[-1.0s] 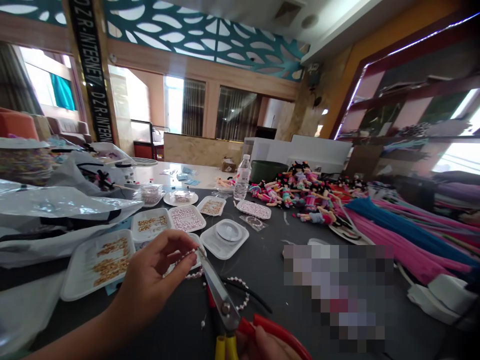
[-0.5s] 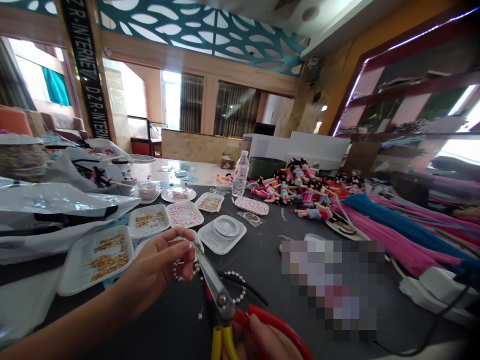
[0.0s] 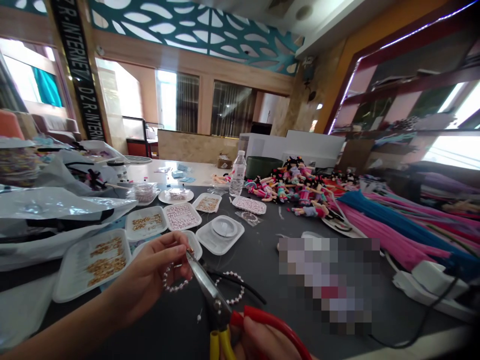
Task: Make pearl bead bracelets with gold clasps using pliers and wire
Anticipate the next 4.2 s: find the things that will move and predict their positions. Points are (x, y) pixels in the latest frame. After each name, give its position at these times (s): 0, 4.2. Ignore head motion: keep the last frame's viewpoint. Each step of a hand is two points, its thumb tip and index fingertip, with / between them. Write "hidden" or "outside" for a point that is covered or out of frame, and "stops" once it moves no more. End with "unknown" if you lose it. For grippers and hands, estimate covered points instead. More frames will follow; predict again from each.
left hand: (190, 245)/(187, 248) (191, 248)/(191, 257)
right hand: (240, 308)/outside (229, 301)/outside

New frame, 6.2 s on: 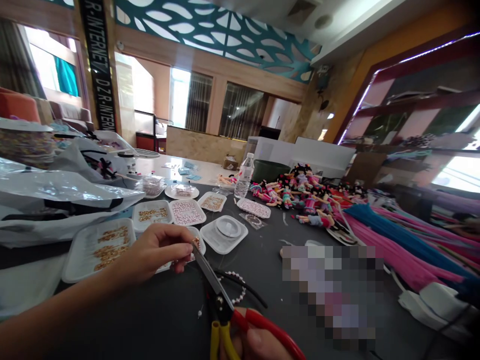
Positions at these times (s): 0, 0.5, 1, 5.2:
red and yellow handled scissors: hidden hidden (223, 317) (249, 284)
left hand: (197, 249)/(197, 256) (192, 251)/(195, 258) (189, 253)/(181, 271) (195, 240)/(201, 247)

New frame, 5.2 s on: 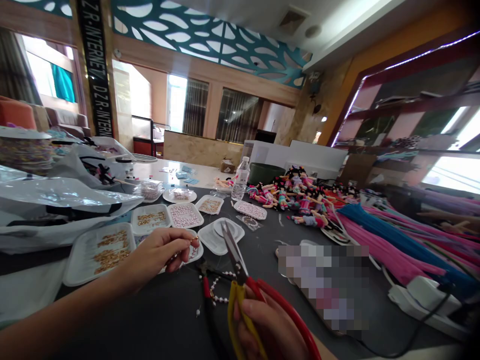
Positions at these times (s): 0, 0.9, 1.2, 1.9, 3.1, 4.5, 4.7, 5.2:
red and yellow handled scissors: (243, 280) (263, 283) (274, 275) (263, 281) (247, 294) stops
black and red pliers: (209, 283) (209, 283) (209, 283) (209, 283) (203, 286) (226, 275) (223, 266) (220, 247)
pearl bracelet with gold clasp: (187, 250) (190, 257) (192, 260) (194, 262) (189, 256) (169, 228) (168, 228) (183, 256)
left hand: (192, 241)/(198, 248) (198, 242)/(202, 253) (199, 246)/(201, 256) (202, 253)/(208, 255) (197, 240)/(204, 245) (171, 217)/(179, 214) (171, 216)/(178, 215) (193, 243)/(200, 246)
right hand: (240, 296)/(235, 320) (273, 307)/(273, 294) (288, 302)/(287, 292) (278, 304)/(275, 297) (237, 280)/(231, 286) (262, 272)/(253, 281) (255, 259)/(249, 266) (268, 268)/(244, 265)

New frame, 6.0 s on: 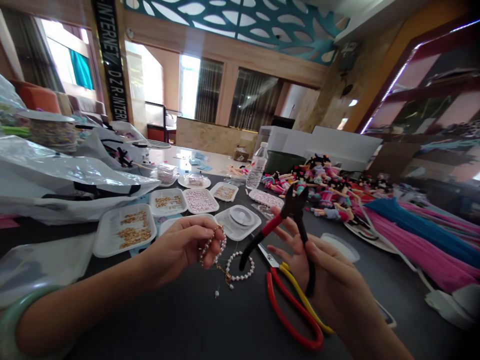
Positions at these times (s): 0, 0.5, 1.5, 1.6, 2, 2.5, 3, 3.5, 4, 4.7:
black and red pliers: (288, 220) (286, 225) (268, 256) (269, 256) (252, 268) (251, 264) (251, 266) (250, 267) stops
pearl bracelet with gold clasp: (213, 247) (218, 256) (214, 262) (215, 258) (212, 248) (214, 243) (217, 244) stops
left hand: (217, 234)/(222, 239) (217, 244)/(218, 253) (202, 251)/(205, 265) (205, 245)/(209, 257) (216, 231)/(222, 235) (221, 235)/(230, 236) (223, 240)/(232, 237) stops
right hand: (301, 239)/(295, 248) (304, 244)/(304, 266) (268, 284)/(269, 293) (269, 284)/(275, 291) (257, 289)/(247, 256) (253, 282)/(245, 258) (252, 279)/(243, 257) (252, 284)/(241, 266) (251, 286)/(242, 264) (252, 285)/(238, 267)

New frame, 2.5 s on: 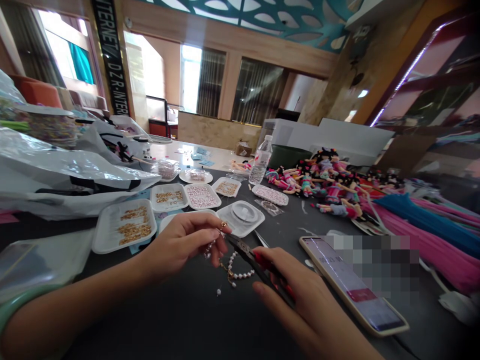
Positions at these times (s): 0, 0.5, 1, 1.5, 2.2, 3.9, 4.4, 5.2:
black and red pliers: (255, 263) (255, 265) (253, 267) (253, 269) (250, 266) hidden (250, 272) (251, 271)
pearl bracelet with gold clasp: (215, 241) (218, 242) (220, 244) (220, 244) (220, 242) (218, 251) stops
left hand: (222, 233)/(232, 234) (224, 238)/(234, 235) (226, 241)/(236, 238) (226, 241)/(237, 239) (226, 241)/(237, 236) (228, 248)/(238, 246) (228, 247)/(237, 244) (229, 243)/(238, 240)
right hand: (256, 283)/(248, 256) (256, 280)/(246, 256) (255, 285)/(244, 265) (255, 287)/(245, 263) (255, 286)/(240, 266) unknown

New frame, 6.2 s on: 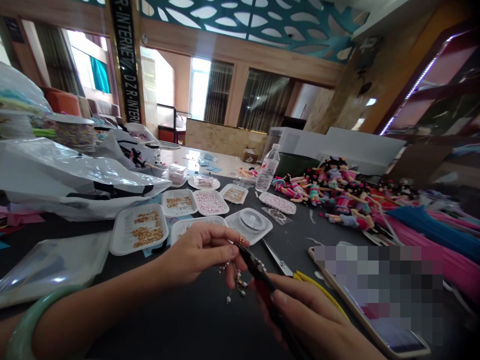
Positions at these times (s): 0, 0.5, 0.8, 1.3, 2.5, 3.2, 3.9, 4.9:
right hand: (270, 287)/(254, 280) (272, 287)/(254, 281) (272, 288)/(255, 282) (269, 291)/(257, 270) (266, 295)/(255, 271) (267, 294)/(257, 270) (266, 292)/(256, 270) (270, 300)/(258, 272)

